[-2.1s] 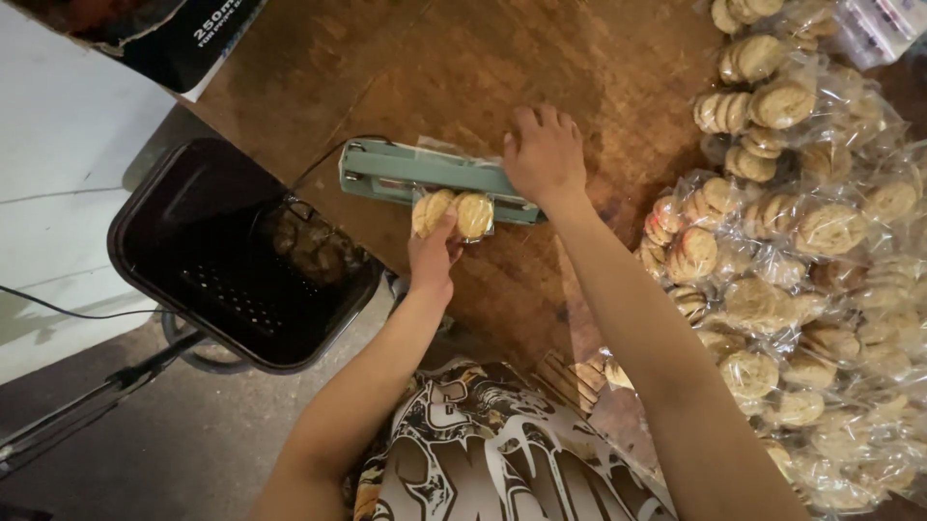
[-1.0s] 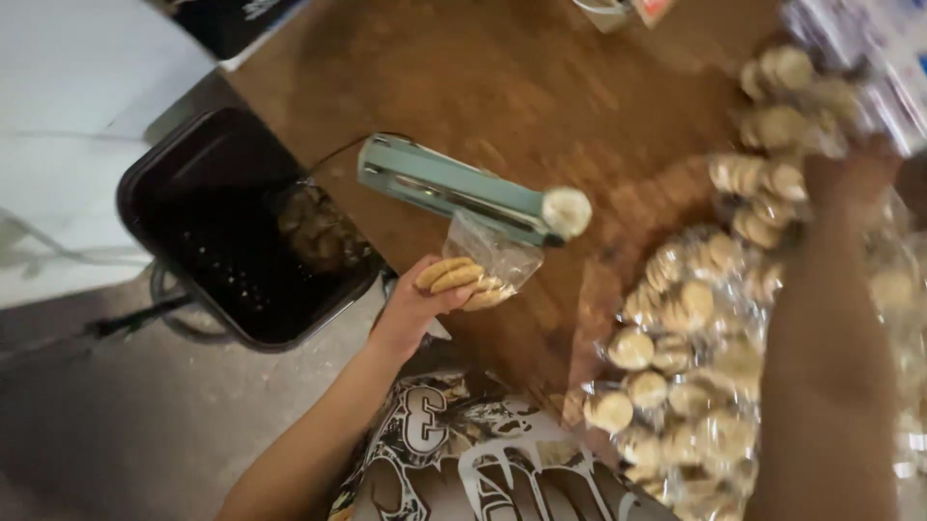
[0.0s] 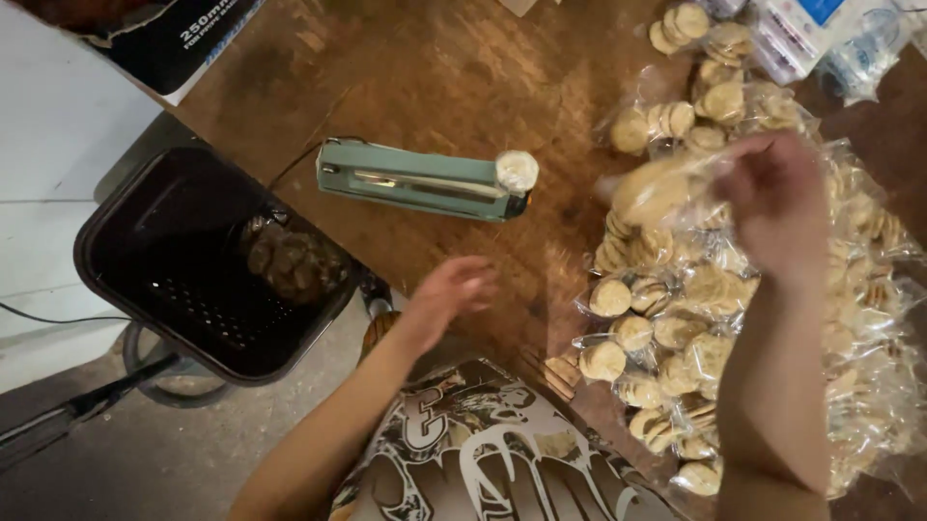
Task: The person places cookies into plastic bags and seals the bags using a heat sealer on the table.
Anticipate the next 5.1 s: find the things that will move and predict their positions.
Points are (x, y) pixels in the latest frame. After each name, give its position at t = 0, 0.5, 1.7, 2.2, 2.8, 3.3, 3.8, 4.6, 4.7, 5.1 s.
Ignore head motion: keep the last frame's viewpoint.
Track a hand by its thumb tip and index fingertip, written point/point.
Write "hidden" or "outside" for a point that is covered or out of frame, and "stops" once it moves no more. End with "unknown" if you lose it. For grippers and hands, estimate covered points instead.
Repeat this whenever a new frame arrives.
clear bag of cookies: (663, 192) (511, 302) (497, 293) (502, 298) (503, 286) (502, 261) (423, 210) stops
left hand: (471, 281)/(480, 260) (485, 278)/(503, 260) (470, 259)/(508, 258) (484, 276)/(510, 255) (511, 306)/(514, 264) (511, 268)/(499, 244) (429, 204)/(410, 196) (431, 210)/(403, 213) stops
right hand: (727, 171)/(737, 157) (579, 285)/(570, 280) (526, 312)/(522, 310) (537, 312)/(533, 308) (542, 298)/(534, 283) (542, 253)/(539, 226) (531, 140)/(533, 114) (491, 145)/(498, 112) stops

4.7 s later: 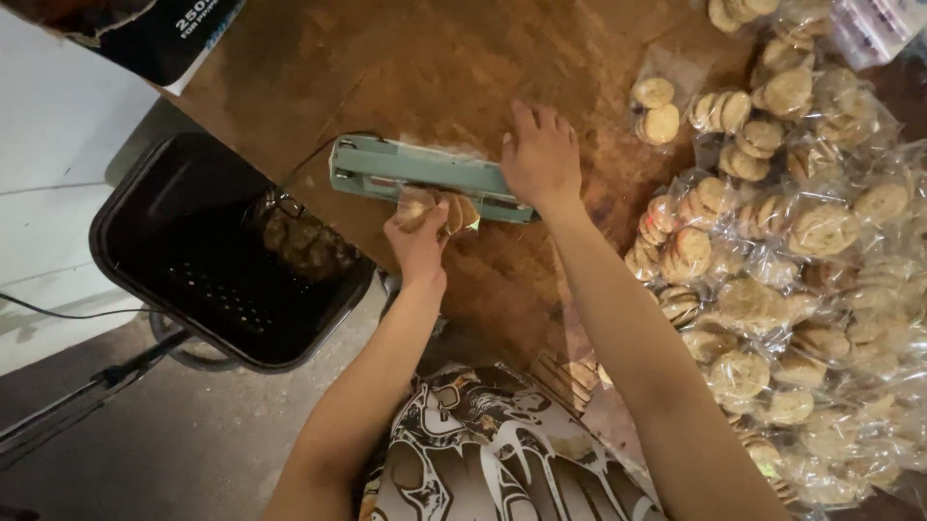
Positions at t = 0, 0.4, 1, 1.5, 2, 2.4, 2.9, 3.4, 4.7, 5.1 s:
clear bag of cookies: (436, 213) (435, 211) (464, 261) (295, 251) stops
clear bag of cookies: (656, 110) (656, 110) (656, 110) (680, 193) (551, 313) (544, 317) (541, 312) (541, 319) (531, 307) (490, 236)
left hand: (444, 207)/(412, 208) (442, 206)/(411, 208) (462, 280)/(434, 247) (367, 282)/(354, 270) (534, 282)/(551, 266) (506, 273)/(530, 263) (495, 260)/(548, 276) (509, 271)/(545, 272) (528, 308)/(538, 270) (486, 236)/(475, 220)
right hand: (510, 139)/(518, 102) (506, 138)/(513, 104) (700, 69)/(722, 49) (721, 177)/(728, 178) (605, 331)/(594, 317) (559, 340)/(575, 289) (560, 332)/(562, 334) (553, 369)/(558, 363) (578, 301)/(565, 272) (654, 157)/(663, 127)

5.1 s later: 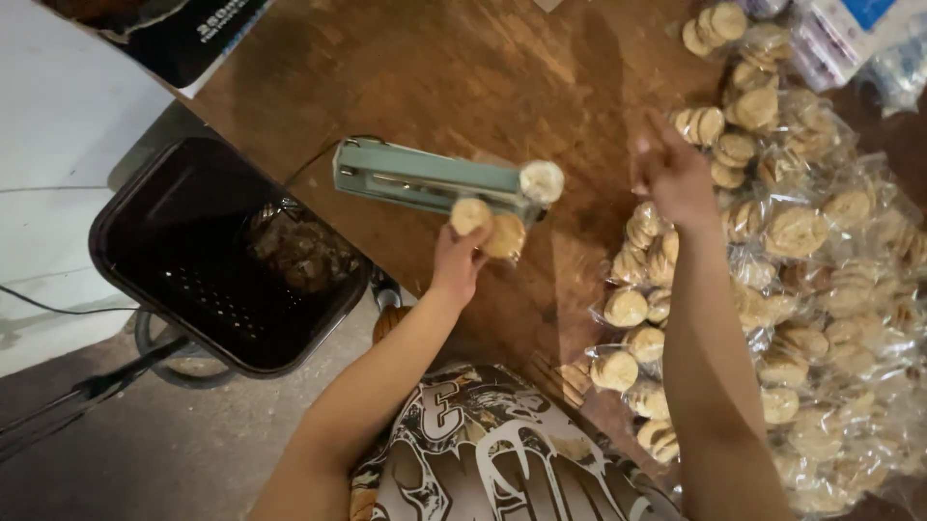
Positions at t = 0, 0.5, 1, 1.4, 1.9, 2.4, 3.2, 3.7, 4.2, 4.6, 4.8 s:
clear bag of cookies: (487, 227) (437, 209) (436, 210) (437, 209) (437, 212) (406, 289) (305, 236) stops
clear bag of cookies: (714, 28) (714, 28) (714, 28) (714, 28) (714, 28) (714, 28) (714, 28) (712, 45) (582, 256) (537, 271) (531, 268)
left hand: (483, 229)/(472, 216) (432, 209)/(417, 202) (429, 209)/(421, 206) (433, 209)/(420, 212) (444, 210)/(415, 210) (398, 296)/(390, 277) (476, 306)/(477, 295) (494, 306)/(499, 293) (562, 272)/(566, 230) (542, 286)/(546, 246) (537, 280)/(542, 248)
right hand: (634, 153)/(641, 128) (515, 139)/(509, 107) (508, 129)/(508, 111) (512, 130)/(513, 113) (509, 135)/(518, 114) (636, 265)/(636, 254) (702, 115)/(713, 106) (731, 63)/(731, 74) (625, 248)/(624, 255) (573, 277)/(566, 243) (567, 261)/(555, 251)

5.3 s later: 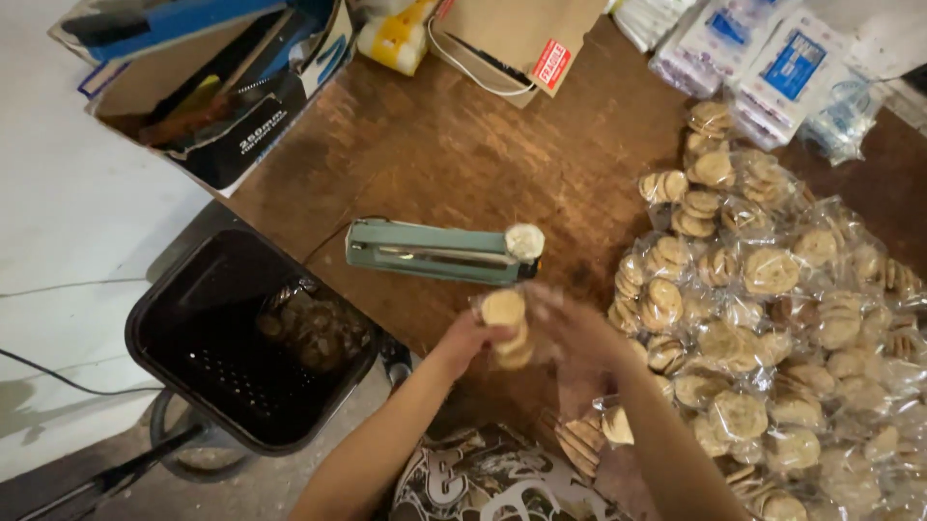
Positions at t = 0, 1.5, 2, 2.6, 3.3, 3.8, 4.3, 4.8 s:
clear bag of cookies: (505, 324) (436, 279) (436, 277) (505, 332) (305, 342) (310, 329) stops
clear bag of cookies: (771, 272) (771, 272) (771, 272) (771, 272) (771, 272) (764, 250) (761, 268) (678, 314)
left hand: (509, 328)/(513, 308) (441, 271)/(434, 273) (438, 271)/(425, 271) (512, 345)/(494, 309) (298, 355)/(301, 355) (407, 352)/(410, 347) (401, 343)/(405, 337) (495, 339)/(498, 315)
right hand: (544, 311)/(534, 285) (487, 209)/(489, 193) (485, 212)/(489, 196) (559, 331)/(533, 317) (562, 341)/(562, 334) (742, 246)/(781, 226) (822, 259)/(834, 269) (701, 291)/(705, 294)

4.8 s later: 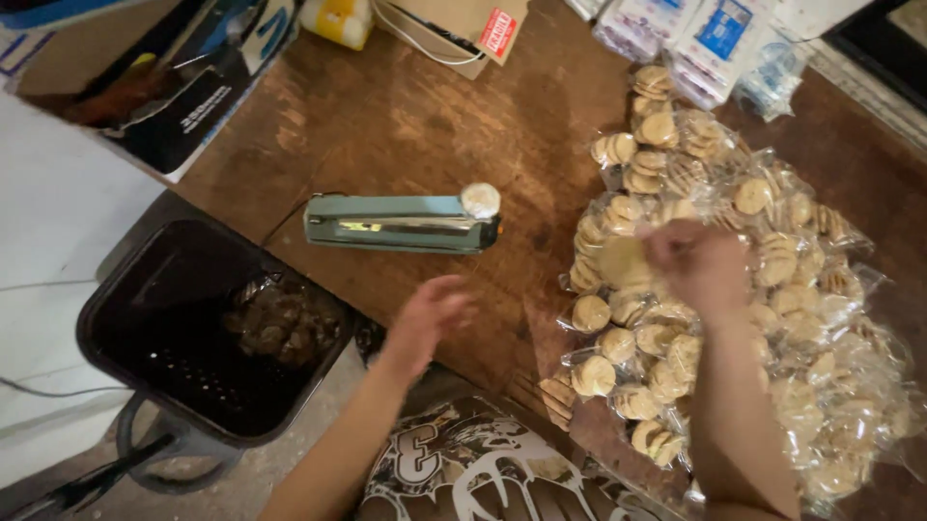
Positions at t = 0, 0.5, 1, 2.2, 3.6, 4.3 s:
teal heat sealer: (398, 223) (398, 223) (398, 223) (398, 223) (379, 226) (396, 222)
clear bag of cookies: (626, 260) (450, 285) (455, 295) (432, 270) (386, 247) (428, 277)
left hand: (455, 301)/(458, 280) (450, 304)/(442, 256) (446, 289)/(465, 283) (442, 271)/(431, 254) (390, 250)/(377, 252) (437, 291)/(420, 273)
right hand: (645, 237)/(650, 240) (489, 278)/(479, 271) (490, 289)/(474, 278) (516, 205)/(522, 177) (441, 185)/(440, 152) (666, 246)/(692, 215)

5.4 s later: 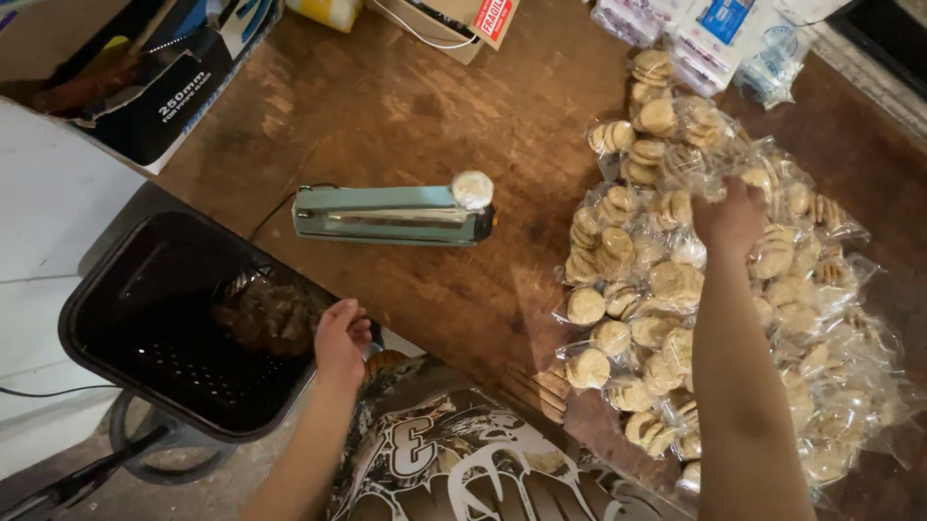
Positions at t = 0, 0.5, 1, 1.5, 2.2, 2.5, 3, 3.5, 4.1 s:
clear bag of cookies: (675, 207) (680, 193) (520, 285) (489, 281) (491, 298) (492, 293) (501, 309) (495, 301) (489, 305)
left hand: (347, 307)/(347, 307) (372, 297)/(376, 293) (495, 292)/(506, 274) (461, 280)/(480, 269) (463, 284)/(472, 284) (455, 277)/(487, 280) (473, 284)/(479, 287) (461, 279)/(501, 284) (461, 293)/(498, 288)
right hand: (698, 203)/(724, 186) (711, 192)/(721, 191) (570, 262)/(579, 277) (506, 310)/(522, 289) (519, 307)/(515, 298) (523, 303)/(511, 298) (525, 304)/(514, 289) (531, 300)/(523, 299) (513, 307)/(506, 296)

